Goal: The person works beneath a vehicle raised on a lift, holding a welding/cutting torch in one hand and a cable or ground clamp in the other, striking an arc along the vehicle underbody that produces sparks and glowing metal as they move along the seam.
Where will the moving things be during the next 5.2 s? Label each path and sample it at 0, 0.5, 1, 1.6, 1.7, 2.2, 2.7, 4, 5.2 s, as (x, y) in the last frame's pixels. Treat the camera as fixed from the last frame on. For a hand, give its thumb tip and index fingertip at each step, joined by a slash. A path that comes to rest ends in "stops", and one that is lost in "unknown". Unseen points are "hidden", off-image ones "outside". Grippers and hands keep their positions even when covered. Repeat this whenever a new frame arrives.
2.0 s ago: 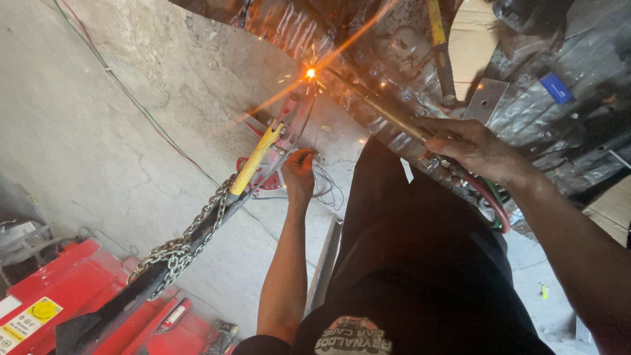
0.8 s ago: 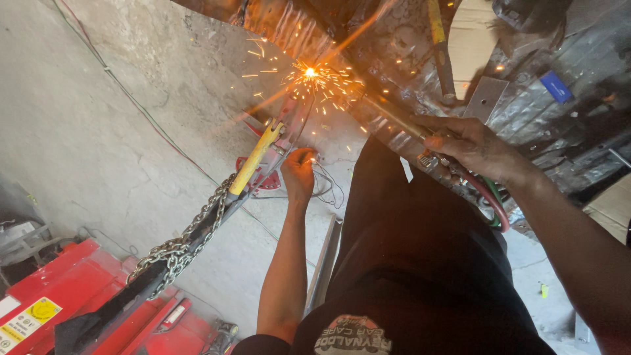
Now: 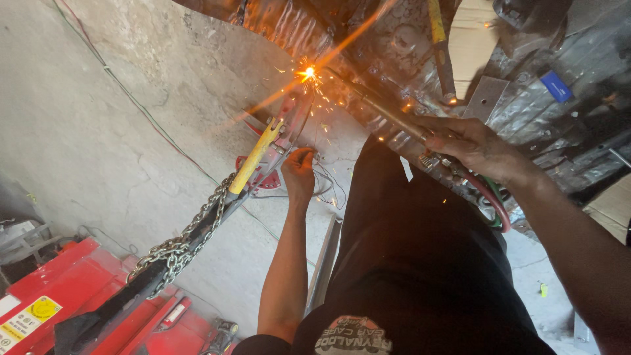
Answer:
right hand: (427, 143)/(416, 124) (438, 133)/(424, 116) (435, 133)/(422, 116) stops

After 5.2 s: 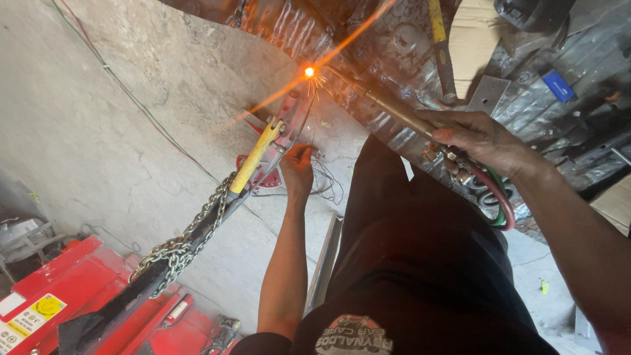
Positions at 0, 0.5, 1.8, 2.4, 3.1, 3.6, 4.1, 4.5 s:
brass gas welding torch: (400, 112) (399, 113) (388, 105) stops
thin coiled filler wire: (314, 156) (313, 156) (283, 157) (283, 151) (285, 149) stops
left hand: (308, 150)/(312, 147) (308, 149)/(311, 146) (281, 158)/(281, 153) (282, 149)/(281, 144) (284, 145)/(282, 141) stops
right hand: (432, 133)/(421, 116) (432, 133)/(422, 115) (418, 133)/(405, 107) (421, 133)/(408, 113) (413, 133)/(401, 109) (414, 142)/(409, 111) (415, 145)/(407, 110) (414, 136)/(407, 111)

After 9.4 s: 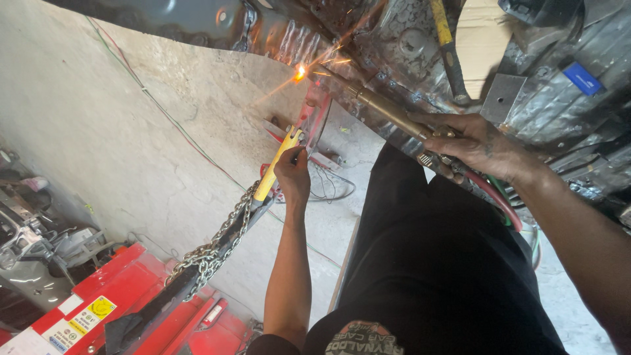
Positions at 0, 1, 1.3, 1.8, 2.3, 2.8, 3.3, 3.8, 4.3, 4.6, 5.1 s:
right hand: (423, 142)/(416, 118) (425, 156)/(415, 119) (423, 155)/(414, 119) (424, 141)/(418, 120) stops

